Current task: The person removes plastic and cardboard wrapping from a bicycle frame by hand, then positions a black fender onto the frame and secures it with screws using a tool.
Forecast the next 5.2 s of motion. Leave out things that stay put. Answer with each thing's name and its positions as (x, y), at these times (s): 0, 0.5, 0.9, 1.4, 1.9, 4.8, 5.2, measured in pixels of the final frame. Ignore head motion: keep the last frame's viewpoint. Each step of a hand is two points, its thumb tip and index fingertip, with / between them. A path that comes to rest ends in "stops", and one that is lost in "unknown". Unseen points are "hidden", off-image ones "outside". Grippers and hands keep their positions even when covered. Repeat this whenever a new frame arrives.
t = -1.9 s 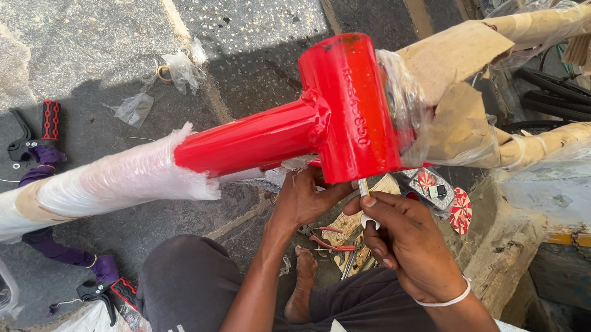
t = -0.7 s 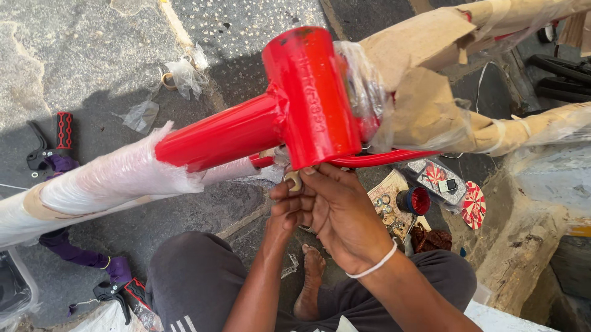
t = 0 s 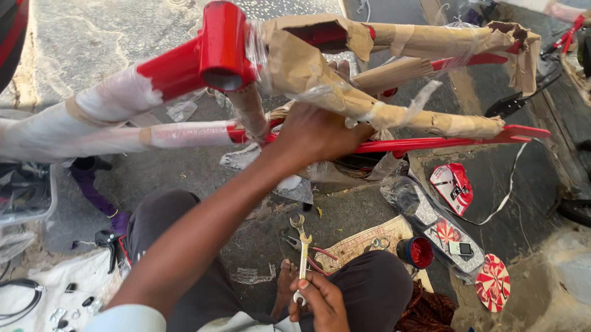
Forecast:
silver open-ended wrench: (303, 266) (304, 281) (322, 259) (311, 196) (299, 182) (304, 176) (287, 245)
left hand: (371, 127)/(363, 105) (365, 119)/(369, 50) (356, 140)/(370, 53) (369, 157)/(384, 54) (367, 160)/(363, 132) unknown
right hand: (302, 282)/(293, 290) (306, 295)/(294, 303) (319, 274)/(304, 276) (314, 213)/(300, 219) (299, 170)/(291, 176) (307, 168)/(292, 189) (293, 262)/(282, 282)

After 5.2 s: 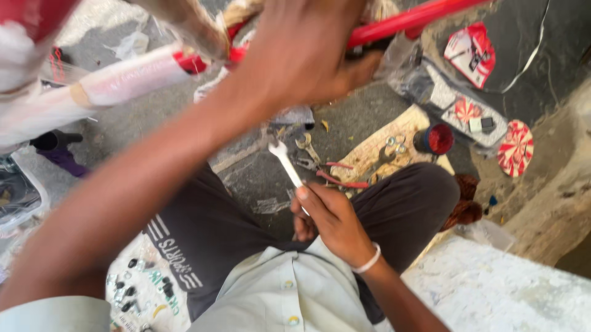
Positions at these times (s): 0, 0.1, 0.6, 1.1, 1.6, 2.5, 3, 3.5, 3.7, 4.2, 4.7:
silver open-ended wrench: (291, 172) (317, 179) (319, 186) (323, 188) (330, 149) (348, 83) (351, 50) (344, 42) (343, 41) (353, 58) (260, 64)
left hand: (356, 63)/(345, 26) (333, 90)/(329, 70) (295, 41)/(273, 12) (297, 34)/(281, 31) (298, 22)/(275, 20) (271, 8)/outside (269, 14)/outside outside outside outside (351, 32)/outside
right hand: (301, 189)/(295, 211) (321, 188)/(312, 206) (326, 194)/(321, 212) (328, 198)/(322, 217) (341, 162)/(324, 177) (351, 99)/(333, 104) (354, 45)/(343, 50) (347, 31)/(341, 27) (348, 34)/(344, 37) (355, 70)/(342, 62) (268, 85)/(250, 90)

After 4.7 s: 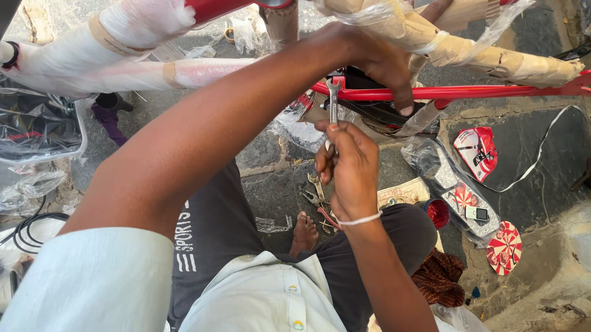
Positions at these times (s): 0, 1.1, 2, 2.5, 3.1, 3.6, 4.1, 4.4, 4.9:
silver open-ended wrench: (332, 113) hidden hidden hidden (310, 148) (349, 105) (344, 100) (340, 103) hidden
left hand: (404, 110)/(445, 20) (391, 114)/(388, 100) (394, 107)/(388, 101) (391, 104)/(385, 102) (396, 105)/(391, 101) (398, 108)/(393, 99) (401, 108)/(390, 100) (399, 110)/(379, 102) (410, 112)/(410, 39)
right hand: (334, 129)/(317, 129) (296, 102)/(283, 105) (306, 104)/(289, 115) (302, 80)/(291, 93) (315, 149)/(306, 151) (347, 104)/(335, 113) (346, 102)/(324, 114) (340, 105)/(318, 117) (286, 201)/(278, 201)

